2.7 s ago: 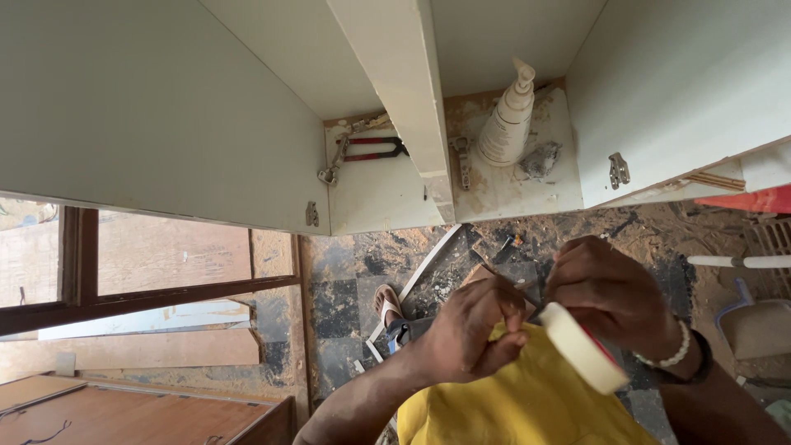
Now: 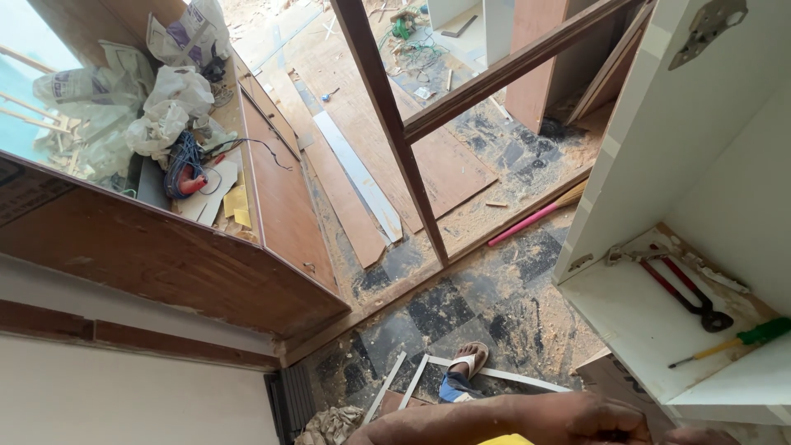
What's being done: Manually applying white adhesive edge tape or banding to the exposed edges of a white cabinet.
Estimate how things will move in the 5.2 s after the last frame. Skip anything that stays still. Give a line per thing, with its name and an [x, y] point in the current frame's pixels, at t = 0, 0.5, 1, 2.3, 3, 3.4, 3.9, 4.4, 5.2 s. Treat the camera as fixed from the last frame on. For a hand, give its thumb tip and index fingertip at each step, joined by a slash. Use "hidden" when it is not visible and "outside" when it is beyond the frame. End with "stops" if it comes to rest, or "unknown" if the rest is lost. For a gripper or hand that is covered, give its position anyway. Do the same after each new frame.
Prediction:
roll of white adhesive tape: hidden outside hidden outside outside [650, 442] [658, 426] [650, 424] [652, 423]
left hand: outside outside/[628, 439] outside outside [625, 431]/[631, 419] [625, 420]/[621, 404] [624, 416]/[620, 405] [613, 416]/[612, 408] [645, 401]/[635, 394]

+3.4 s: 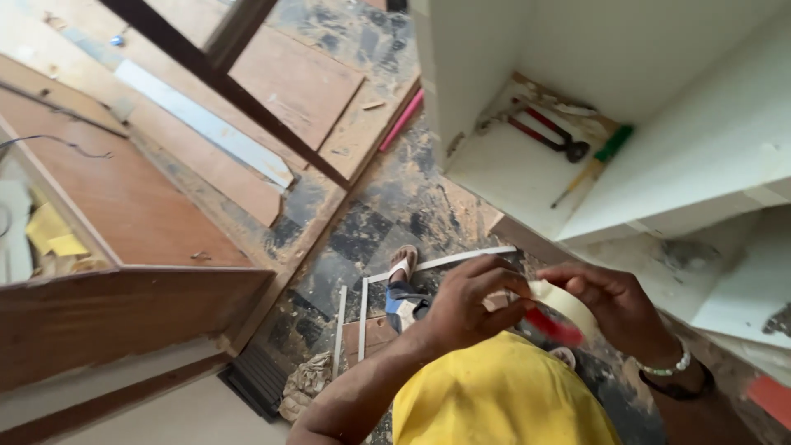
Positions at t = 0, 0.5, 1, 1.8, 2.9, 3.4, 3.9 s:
roll of white adhesive tape: [556, 314] [559, 296] [552, 297] [554, 294] [563, 303] [604, 306] [640, 284]
left hand: [531, 310]/[524, 297] [530, 304]/[524, 295] [522, 307]/[519, 299] [543, 279]/[534, 275] [569, 286]/[565, 276] [613, 297]/[613, 287] [697, 271]/[682, 258]
right hand: [575, 285]/[546, 275] [557, 313]/[540, 279] [540, 318]/[537, 281] [559, 304]/[553, 263] [557, 300]/[548, 261] [567, 299]/[570, 277] [647, 268]/[633, 234]

